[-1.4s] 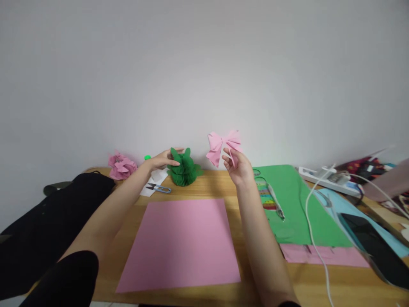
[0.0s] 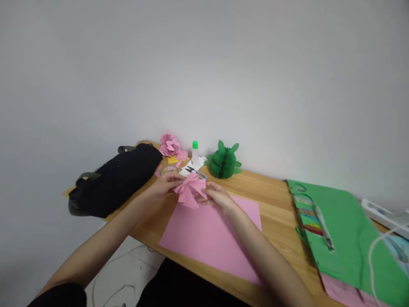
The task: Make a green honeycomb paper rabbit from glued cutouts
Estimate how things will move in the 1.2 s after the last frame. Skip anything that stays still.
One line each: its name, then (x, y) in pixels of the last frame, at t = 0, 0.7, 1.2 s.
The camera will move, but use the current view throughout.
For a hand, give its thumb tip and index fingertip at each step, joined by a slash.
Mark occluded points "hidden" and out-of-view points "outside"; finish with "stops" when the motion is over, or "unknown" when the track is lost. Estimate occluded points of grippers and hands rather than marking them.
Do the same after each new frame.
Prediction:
pink origami bow: (190, 188) (222, 176) (224, 172)
left hand: (187, 185)/(185, 181) (217, 176)/(213, 175) (215, 171)/(213, 170)
right hand: (198, 190)/(202, 188) (229, 177)/(230, 180) (231, 179)/(230, 180)

